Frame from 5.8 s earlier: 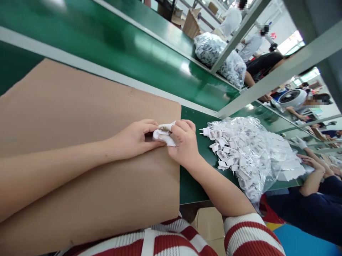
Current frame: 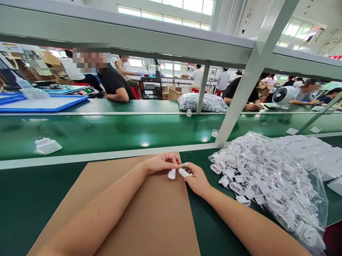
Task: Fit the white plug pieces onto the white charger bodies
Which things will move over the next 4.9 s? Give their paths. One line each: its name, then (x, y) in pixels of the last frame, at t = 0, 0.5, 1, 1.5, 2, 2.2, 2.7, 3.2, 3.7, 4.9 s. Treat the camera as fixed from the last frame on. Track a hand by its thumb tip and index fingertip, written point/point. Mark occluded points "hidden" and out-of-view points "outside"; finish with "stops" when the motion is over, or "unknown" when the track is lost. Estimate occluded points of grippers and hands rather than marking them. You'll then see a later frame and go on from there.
white charger body: (215, 133) (215, 133) (215, 133) (215, 133) (192, 135) (189, 134) (164, 178) (158, 189) (147, 192) (136, 135)
white plug piece: (172, 174) (172, 174) (175, 174) (185, 179) (180, 186) (180, 186) (187, 173) (157, 184) (152, 188) (136, 131)
left hand: (179, 167)/(173, 169) (179, 167)/(172, 169) (179, 166)/(174, 168) (181, 157)/(180, 161) (198, 139)/(189, 131) (194, 138)/(188, 133) (165, 185)/(167, 170) (167, 197)/(170, 187) (166, 194)/(167, 193) (148, 135)/(133, 127)
right hand: (183, 176)/(177, 169) (181, 175)/(177, 172) (179, 178)/(177, 173) (180, 183)/(178, 176) (176, 192)/(174, 184) (176, 192)/(175, 188) (182, 168)/(181, 166) (173, 184)/(168, 181) (169, 187)/(167, 190) (169, 185)/(166, 179)

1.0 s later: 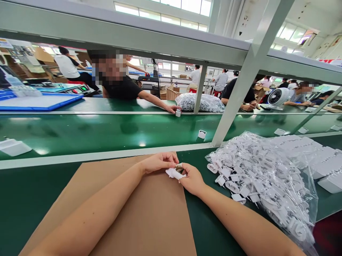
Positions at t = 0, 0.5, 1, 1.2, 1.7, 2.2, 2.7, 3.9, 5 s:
white charger body: (202, 134) (202, 134) (194, 135) (191, 134) (166, 183) (127, 186) (120, 192) (133, 135) hidden
white plug piece: (171, 173) (181, 178) (176, 185) (176, 185) (183, 172) (153, 183) (148, 187) (132, 131) hidden
left hand: (176, 166)/(171, 168) (178, 156)/(177, 160) (195, 138)/(186, 131) (192, 137)/(186, 133) (162, 184)/(164, 170) (164, 196)/(166, 186) (163, 193)/(164, 193) (145, 134)/(129, 126) (168, 183)/(171, 174)
right hand: (176, 177)/(174, 172) (177, 182)/(175, 176) (173, 191)/(171, 183) (173, 191)/(172, 187) (179, 167)/(178, 165) (169, 183)/(164, 180) (166, 186)/(164, 190) (166, 184)/(163, 179) (161, 193)/(158, 187)

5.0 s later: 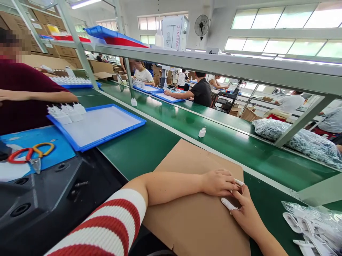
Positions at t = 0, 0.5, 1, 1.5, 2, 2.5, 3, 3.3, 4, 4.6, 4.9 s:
left hand: (234, 195)/(237, 190) (231, 192)/(238, 190) (230, 191)/(235, 191) (230, 192)/(233, 190) (227, 192)/(231, 191) (227, 194)/(227, 192) stops
right hand: (225, 198)/(222, 192) (228, 204)/(225, 194) (227, 201)/(225, 195) (225, 199)/(224, 192) (225, 199)/(224, 195) (227, 202)/(223, 196) stops

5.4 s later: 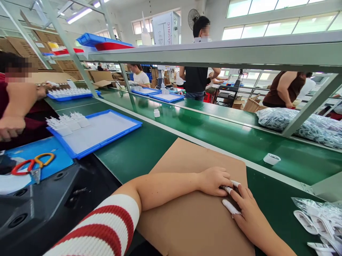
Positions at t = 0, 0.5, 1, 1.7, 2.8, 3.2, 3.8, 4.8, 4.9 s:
white charger body: (272, 159) (272, 159) (272, 159) (272, 159) (272, 159) (272, 159) (272, 159) (226, 145) (238, 160)
left hand: (226, 192)/(229, 190) (227, 192)/(229, 190) (226, 193)/(229, 190) (227, 193)/(229, 190) (225, 188)/(226, 195) (227, 189)/(225, 194) (232, 191)/(232, 185) (220, 145)/(214, 139) (224, 159)/(218, 150)
right hand: (229, 201)/(223, 194) (228, 200)/(223, 195) (229, 201)/(222, 193) (228, 200)/(222, 192) (220, 205)/(222, 191) (222, 206)/(223, 190) (297, 219)/(292, 207) (252, 214)/(256, 209) (251, 208)/(259, 204)

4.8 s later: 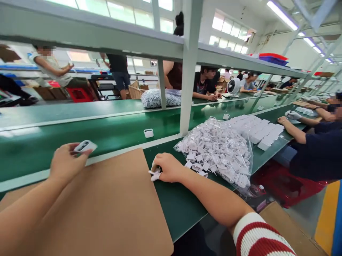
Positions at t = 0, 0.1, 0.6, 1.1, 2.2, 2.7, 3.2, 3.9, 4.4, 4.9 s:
white charger body: (85, 147) (101, 156) (84, 191) (77, 201) (73, 211) (59, 156) (23, 167) outside stops
white plug piece: (155, 174) (148, 170) (88, 189) outside (23, 223) (60, 155) (45, 156) (6, 160) stops
white charger body: (149, 133) (149, 133) (149, 133) (149, 133) (149, 133) (149, 133) (149, 133) (114, 150) (149, 181) (163, 179)
white plug piece: hidden hidden hidden hidden hidden (154, 163) (152, 170) (146, 164) (136, 171) (128, 179)
left hand: (98, 148)/(90, 144) (110, 158)/(101, 153) (131, 184)/(128, 175) (137, 191)/(136, 188) (136, 192)/(134, 192) (93, 151)/(85, 151) (96, 145)/(84, 131) (120, 151)/(114, 150) (138, 188)/(138, 179) (139, 191)/(138, 185)
right hand: (155, 178)/(155, 172) (150, 176)/(153, 169) (140, 187)/(142, 169) (133, 181)/(128, 173) (135, 185)/(134, 190) (157, 171)/(149, 165) (146, 180)/(148, 162) (142, 170)/(143, 160) (133, 175)/(137, 165) (136, 177)/(126, 170)

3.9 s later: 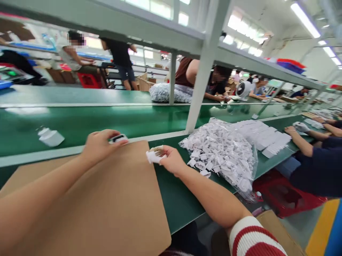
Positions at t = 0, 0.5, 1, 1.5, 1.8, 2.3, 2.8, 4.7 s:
white charger body: (118, 139) (147, 174) (158, 174) (156, 176) (155, 174) (152, 174) (149, 176) hidden
white plug piece: (152, 156) (128, 163) (96, 173) (113, 174) (104, 171) (104, 175) (109, 177) hidden
left hand: (127, 141)/(121, 139) (142, 179)/(142, 171) (143, 182)/(142, 176) (143, 188)/(138, 160) (140, 182)/(143, 164) (141, 179)/(140, 175) (141, 180)/(139, 178) unknown
right hand: (147, 162)/(149, 153) (140, 165)/(144, 157) (143, 169)/(134, 161) (141, 171)/(140, 161) (144, 166)/(138, 162) (141, 170)/(131, 167) (143, 172)/(137, 175) unknown

